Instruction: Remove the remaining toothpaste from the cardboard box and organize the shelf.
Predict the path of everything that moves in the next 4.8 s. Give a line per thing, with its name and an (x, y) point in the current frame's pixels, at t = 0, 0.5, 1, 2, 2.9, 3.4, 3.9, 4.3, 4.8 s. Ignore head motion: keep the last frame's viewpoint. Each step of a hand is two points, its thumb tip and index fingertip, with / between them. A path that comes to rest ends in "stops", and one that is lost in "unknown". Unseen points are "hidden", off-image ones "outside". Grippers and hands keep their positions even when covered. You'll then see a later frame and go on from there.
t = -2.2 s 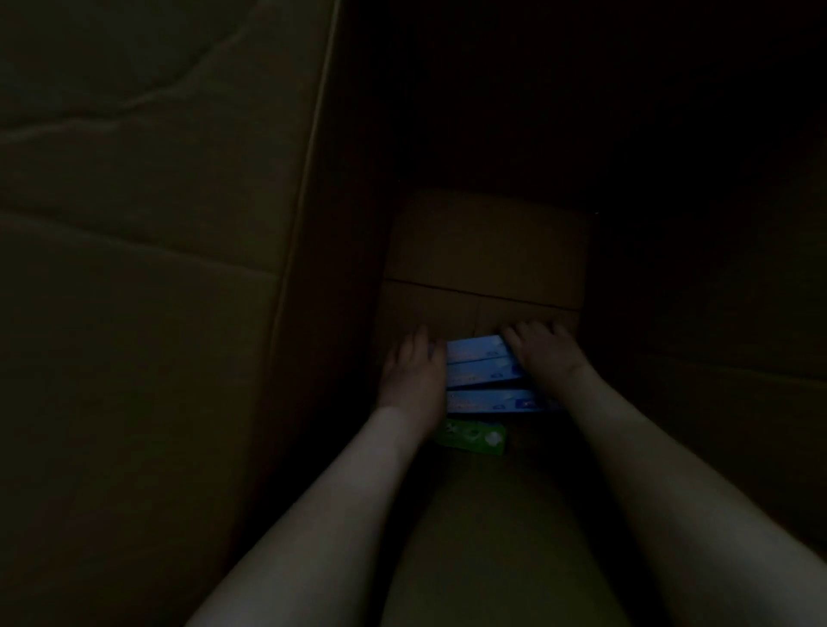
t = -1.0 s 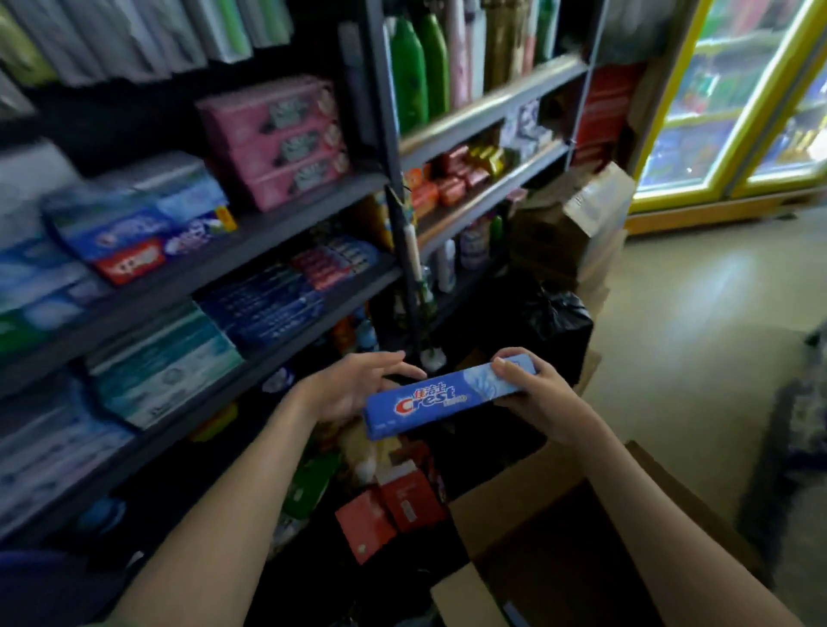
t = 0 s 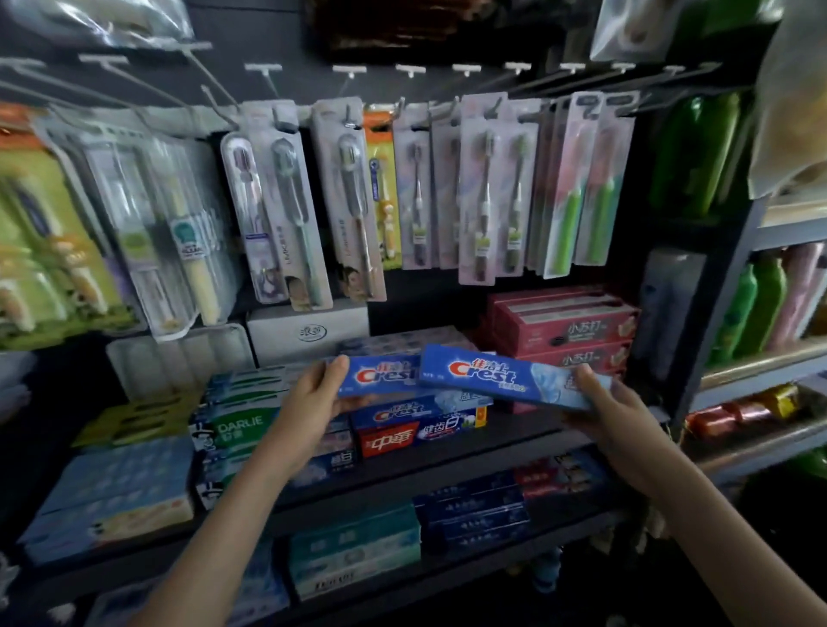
blue Crest toothpaste box: (401, 375) (413, 368) (416, 354) stops
blue Crest toothpaste box: (514, 379) (519, 349) (457, 377) (427, 380) stops
left hand: (349, 360)/(365, 374) (369, 372)/(357, 365) (356, 369)/(349, 346) (360, 394)/(353, 347) outside outside outside outside outside
right hand: (574, 368)/(564, 383) (577, 347)/(577, 359) (511, 363)/(514, 360) (490, 369)/(515, 342) outside outside outside outside outside

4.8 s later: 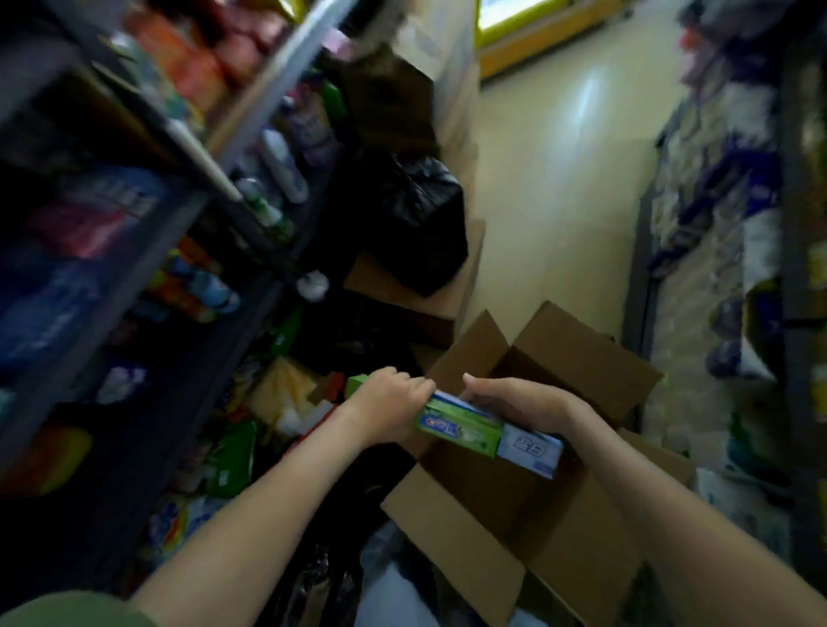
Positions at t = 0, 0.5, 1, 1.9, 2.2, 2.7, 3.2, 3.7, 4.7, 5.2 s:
blue Crest toothpaste box: (504, 440) (244, 378) outside outside outside outside outside stops
green and blue Crest toothpaste box: (433, 416) (148, 420) outside hidden outside outside outside hidden outside outside
left hand: (401, 426)/(411, 407) (156, 445)/(129, 427) outside unknown
right hand: (462, 382)/(458, 421) (274, 351)/(281, 351) outside outside outside outside outside outside outside outside

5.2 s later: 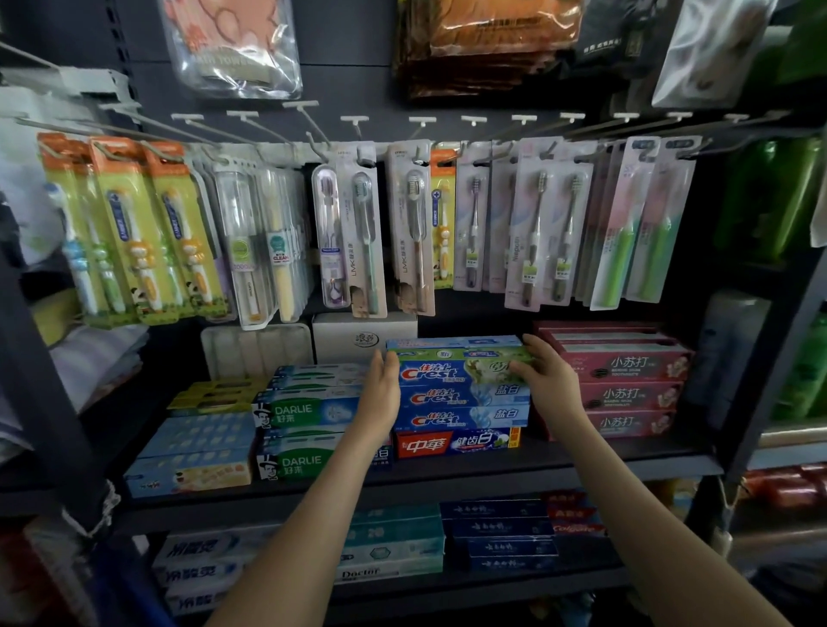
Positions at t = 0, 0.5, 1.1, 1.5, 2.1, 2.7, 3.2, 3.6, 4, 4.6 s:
left hand: (392, 350)/(382, 345) (398, 358)/(403, 349) (419, 465)/(392, 421) (421, 465)/(394, 421) (479, 467)/(452, 421) (586, 446)/(544, 399) (596, 417)/(548, 378) (596, 409)/(553, 362) (590, 444)/(550, 398) (579, 455)/(547, 408)
right hand: (512, 363)/(524, 334) (515, 371)/(511, 352) (516, 426)/(515, 411) (514, 427)/(510, 404) (533, 424)/(534, 406) (650, 431)/(678, 405) (656, 406)/(691, 384) (649, 391)/(682, 364) (650, 429)/(656, 402) (654, 448)/(673, 426)

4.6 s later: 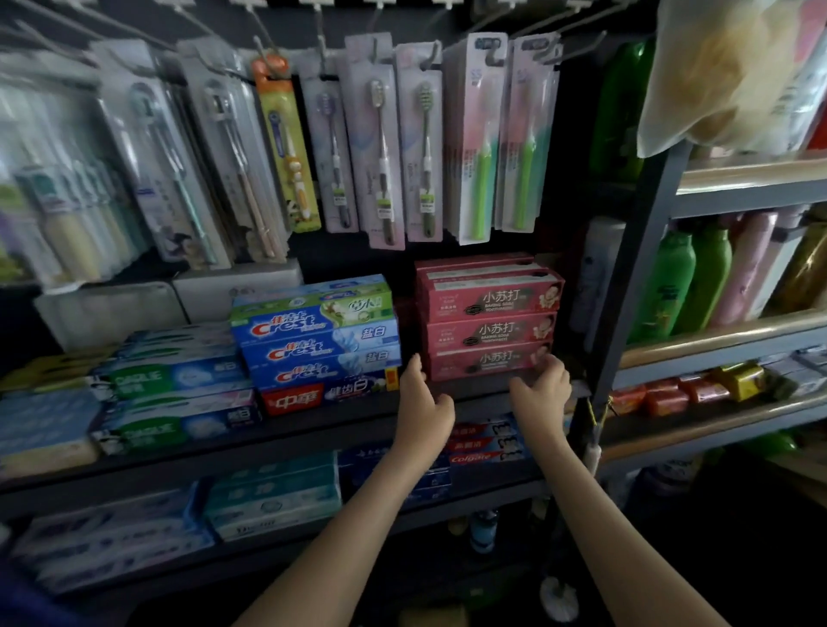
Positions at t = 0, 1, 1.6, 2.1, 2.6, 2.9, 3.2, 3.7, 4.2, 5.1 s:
left hand: (442, 394)/(416, 351) (87, 461)/(67, 423) (88, 430)/(65, 381) (85, 414)/(89, 363) (104, 403)/(124, 362) (95, 397)/(99, 359) (45, 421)/(49, 379) (42, 448)/(71, 412) (4, 494)/(22, 467) (168, 540)/(139, 505)
right hand: (518, 380)/(539, 356) (222, 442)/(253, 410) (208, 427)/(225, 379) (173, 417)/(197, 352) (183, 419)/(211, 343) (178, 426)/(162, 389) (188, 417)/(176, 385) (141, 431)/(127, 393) (102, 502)/(75, 478) (208, 531)/(193, 511)

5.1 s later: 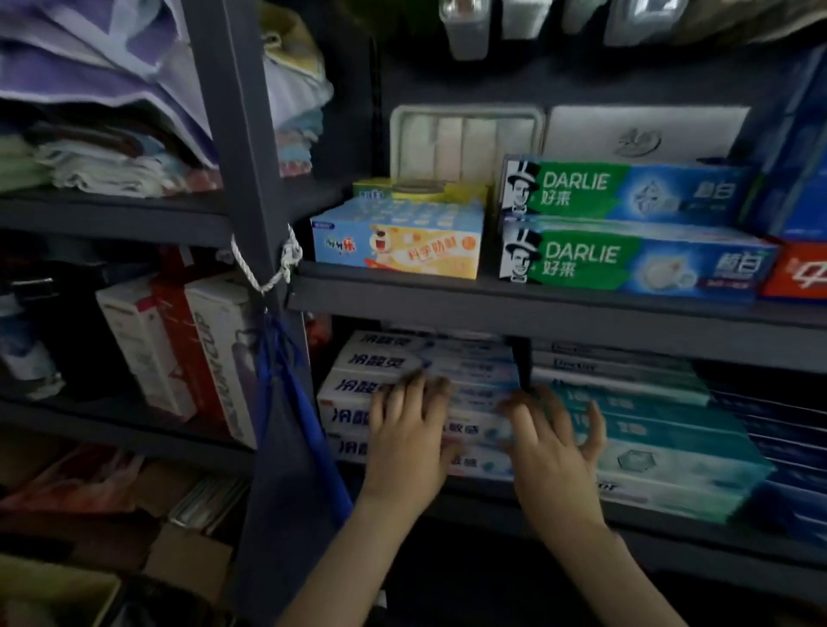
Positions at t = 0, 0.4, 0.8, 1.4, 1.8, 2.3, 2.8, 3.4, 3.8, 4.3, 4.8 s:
left hand: (461, 448)/(441, 388) (460, 441)/(444, 384) (465, 441)/(446, 385) (614, 510)/(612, 438) (562, 473)/(590, 411) (825, 593)/outside outside/(806, 476) outside outside outside outside
right hand: (509, 460)/(510, 423) (477, 443)/(487, 362) (473, 423)/(484, 356) (694, 500)/(721, 431) (682, 479)/(718, 422) outside outside outside outside outside outside

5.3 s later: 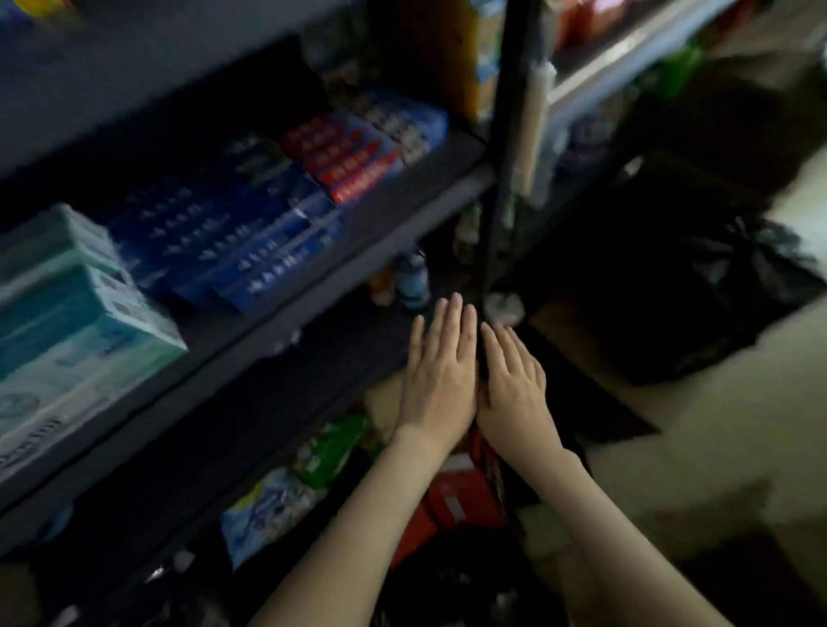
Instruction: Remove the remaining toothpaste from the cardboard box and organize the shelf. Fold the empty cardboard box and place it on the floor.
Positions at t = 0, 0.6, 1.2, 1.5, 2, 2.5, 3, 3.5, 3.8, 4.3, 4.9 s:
left hand: (469, 359)/(461, 313) outside outside outside outside/(752, 623) (771, 593)/outside outside outside outside outside outside/(641, 605)
right hand: (477, 371)/(483, 326) outside outside outside outside outside outside outside outside outside outside

